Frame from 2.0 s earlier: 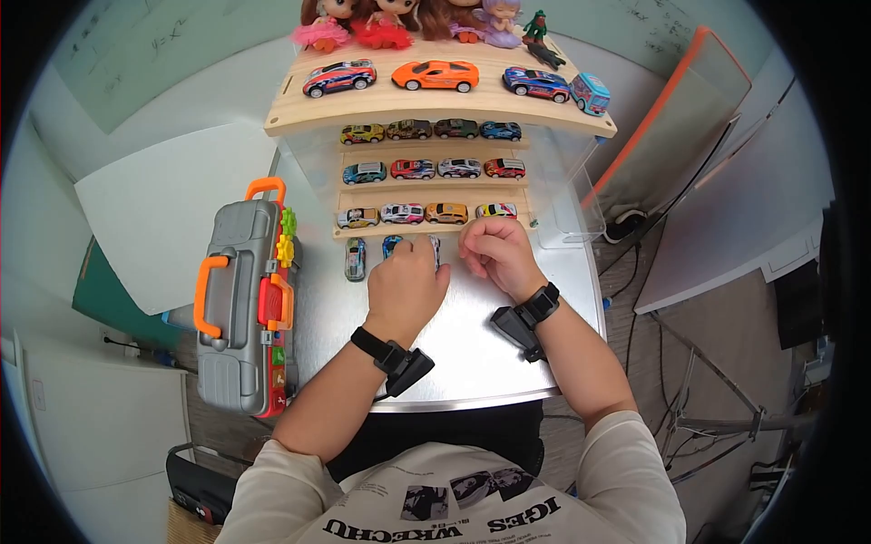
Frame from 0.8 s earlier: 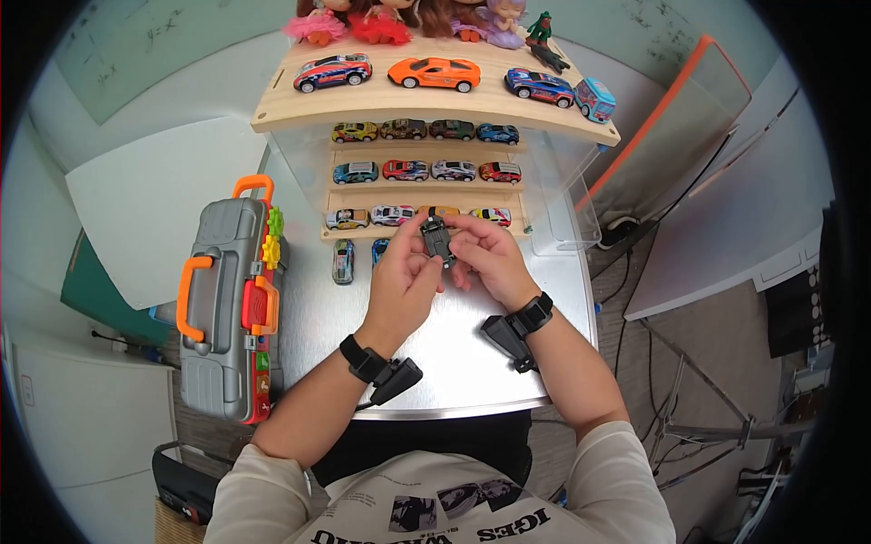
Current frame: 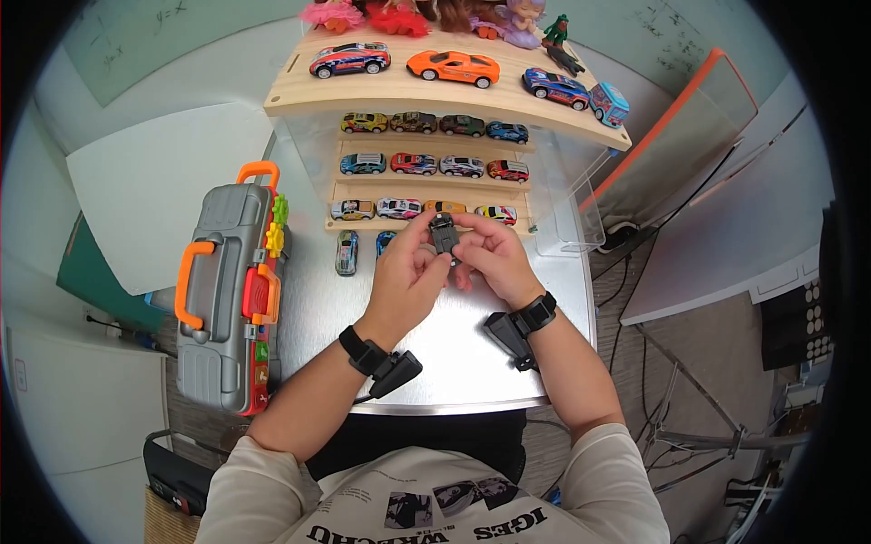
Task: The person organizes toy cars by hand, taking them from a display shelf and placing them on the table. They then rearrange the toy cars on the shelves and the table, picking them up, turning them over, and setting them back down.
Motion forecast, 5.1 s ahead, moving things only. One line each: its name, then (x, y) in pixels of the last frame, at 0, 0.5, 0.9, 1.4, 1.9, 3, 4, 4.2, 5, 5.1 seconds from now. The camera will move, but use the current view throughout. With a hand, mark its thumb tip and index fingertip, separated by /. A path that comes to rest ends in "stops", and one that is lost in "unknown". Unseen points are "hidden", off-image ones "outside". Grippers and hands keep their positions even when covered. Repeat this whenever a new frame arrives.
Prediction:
white and black toy car: (444, 237) (440, 239) (434, 248) (453, 254) (460, 257) (463, 258) (469, 263) stops
light blue toy car: (385, 245) hidden hidden hidden hidden hidden (442, 258) stops
left hand: (436, 253)/(432, 212) (425, 248)/(417, 217) (403, 249)/(385, 237) (403, 258)/(391, 247) (410, 259)/(397, 244) (410, 256)/(395, 245) (441, 281)/(443, 246) stops
right hand: (457, 247)/(446, 219) (452, 246)/(438, 218) (446, 265)/(441, 239) (461, 263)/(458, 249) (467, 265)/(464, 248) (473, 269)/(467, 247) (469, 284)/(463, 255) (469, 277)/(464, 252) stops

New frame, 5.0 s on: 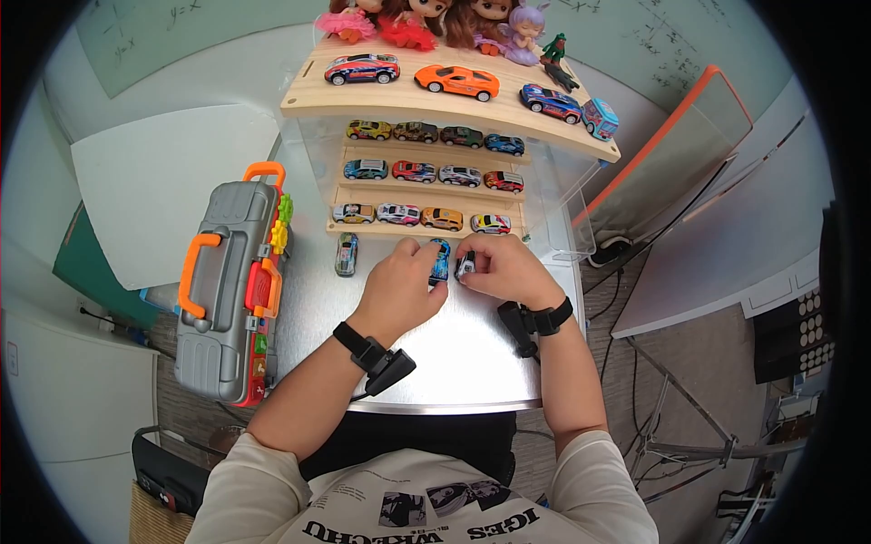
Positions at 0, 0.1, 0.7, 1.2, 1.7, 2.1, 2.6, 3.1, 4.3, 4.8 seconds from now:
light blue toy car: (440, 261) (440, 263) (441, 275) (441, 287) (435, 265) stops
left hand: (439, 286)/(435, 250) (440, 286)/(434, 248) (442, 300)/(436, 262) (444, 304)/(435, 272) (437, 282)/(428, 248) (436, 280)/(425, 247) (442, 285)/(424, 260) stops

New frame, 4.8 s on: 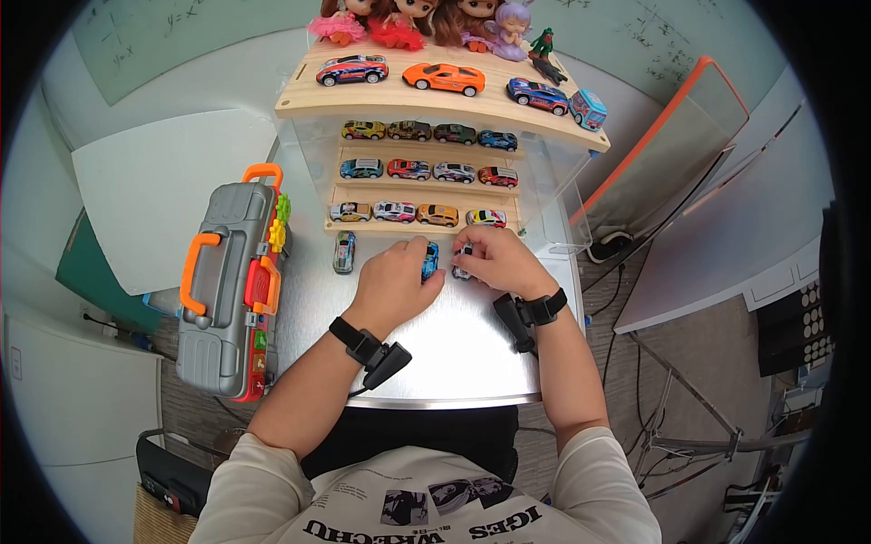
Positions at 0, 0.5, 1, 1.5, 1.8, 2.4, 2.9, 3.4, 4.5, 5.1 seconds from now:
light blue toy car: (430, 260) (430, 261) (430, 260) (421, 259) (426, 261) (417, 253) (417, 265) (414, 250) stops
left hand: (438, 274)/(422, 250) (438, 274)/(423, 251) (436, 274)/(422, 251) (430, 264)/(414, 249) (432, 269)/(416, 258) (425, 258)/(413, 244) (429, 283)/(410, 276) (425, 265)/(412, 247) (427, 274)/(414, 257) (427, 269)/(411, 254)

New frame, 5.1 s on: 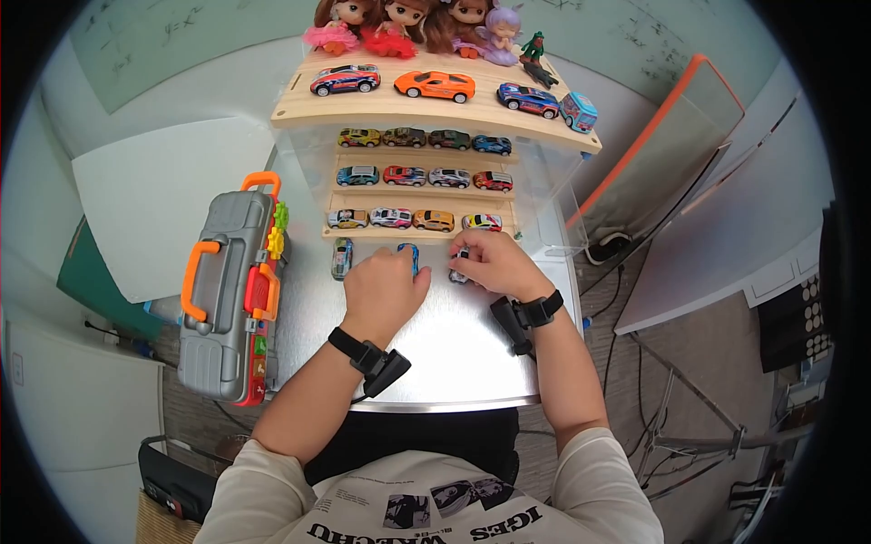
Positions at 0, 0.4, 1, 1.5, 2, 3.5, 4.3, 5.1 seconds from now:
light blue toy car: (411, 258) (413, 261) (412, 265) (410, 296) (406, 330) (391, 319) (392, 295) (424, 238)
left hand: (424, 274)/(407, 259) (423, 283)/(409, 270) (424, 280)/(409, 265) (420, 318)/(406, 296) (415, 354)/(403, 325) (386, 339)/(377, 312) (391, 310)/(388, 300) (411, 243)/(425, 217)
right hand: (455, 265)/(458, 258) (453, 264)/(455, 257) (453, 265)/(457, 258) (453, 264)/(454, 256) (454, 265)/(457, 259) (457, 263)/(458, 259) (455, 261)/(457, 257) (438, 257)/(434, 263)

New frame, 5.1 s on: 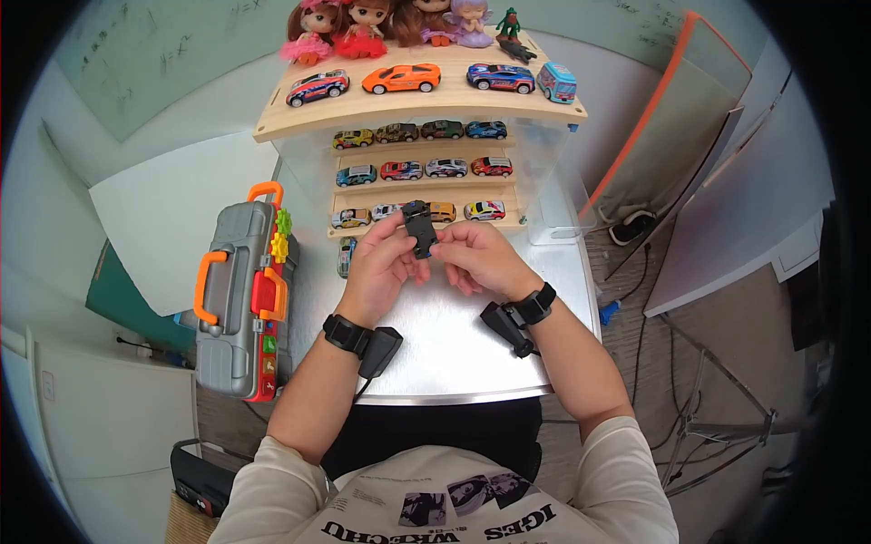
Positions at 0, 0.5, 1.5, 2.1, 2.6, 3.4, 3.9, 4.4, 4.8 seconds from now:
light blue toy car: (419, 230) (426, 233) (427, 235) (431, 238) (433, 241) stops
left hand: (406, 237)/(419, 209) (423, 251)/(421, 205) (423, 247)/(417, 203) (427, 257)/(425, 206) (426, 256)/(426, 209) (425, 263)/(423, 205) (428, 267)/(430, 210) (427, 255)/(429, 214) (427, 257)/(428, 215)
right hand: (434, 248)/(432, 255) (442, 240)/(432, 235) (439, 253)/(433, 226) (442, 245)/(438, 237) (443, 249)/(435, 237) (444, 248)/(433, 225) stops

